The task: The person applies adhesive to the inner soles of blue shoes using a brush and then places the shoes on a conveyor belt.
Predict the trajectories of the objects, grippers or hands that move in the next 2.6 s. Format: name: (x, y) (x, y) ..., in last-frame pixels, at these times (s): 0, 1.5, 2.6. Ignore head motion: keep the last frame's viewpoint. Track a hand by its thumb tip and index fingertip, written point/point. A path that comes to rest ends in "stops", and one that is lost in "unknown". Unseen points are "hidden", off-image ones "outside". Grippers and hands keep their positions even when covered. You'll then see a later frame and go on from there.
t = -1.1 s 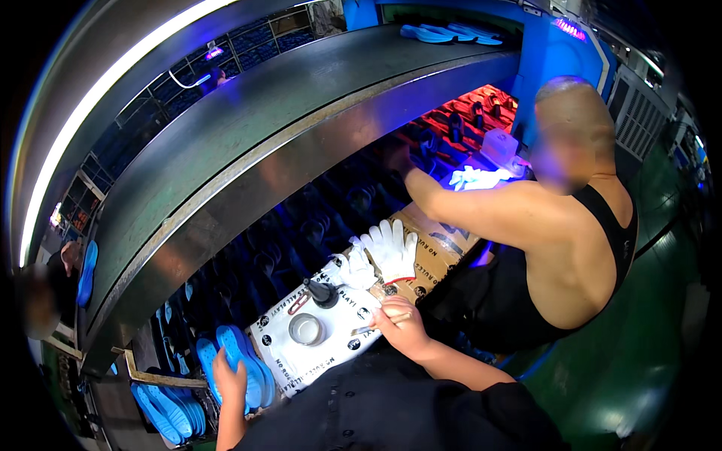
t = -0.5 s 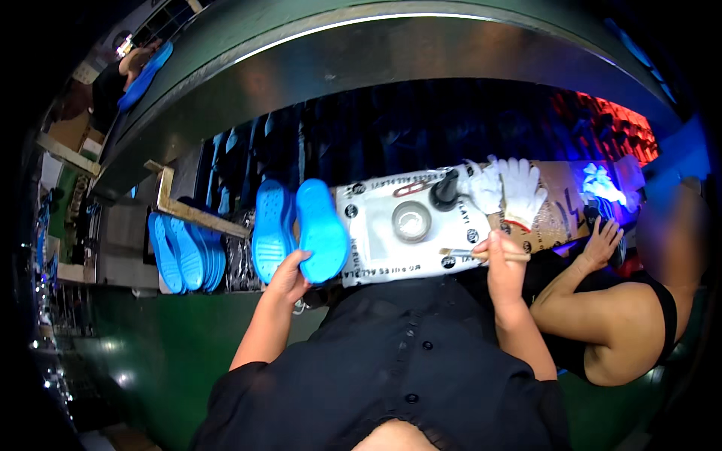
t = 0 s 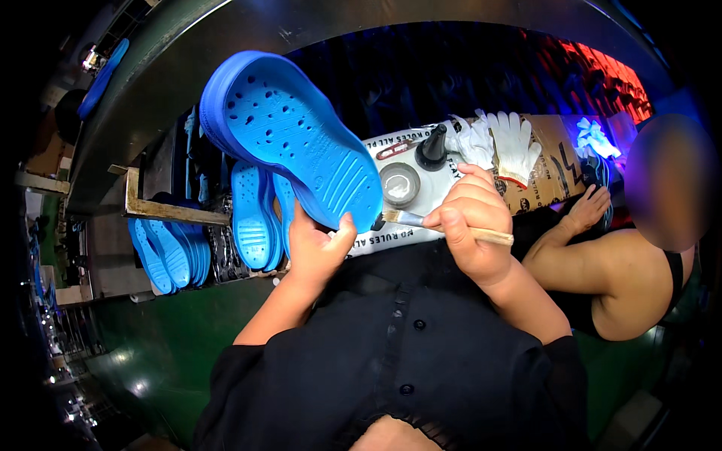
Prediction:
blue shoe sole: (293, 138) (264, 179) hidden
wooden-handled glue brush: (447, 227) (443, 241) (535, 235)
left hand: (348, 216)/(321, 181) (363, 220)/(356, 204) (629, 37)/(612, 36)
right hand: (441, 206)/(439, 222) (424, 230)/(435, 235) (536, 213)/(526, 227)

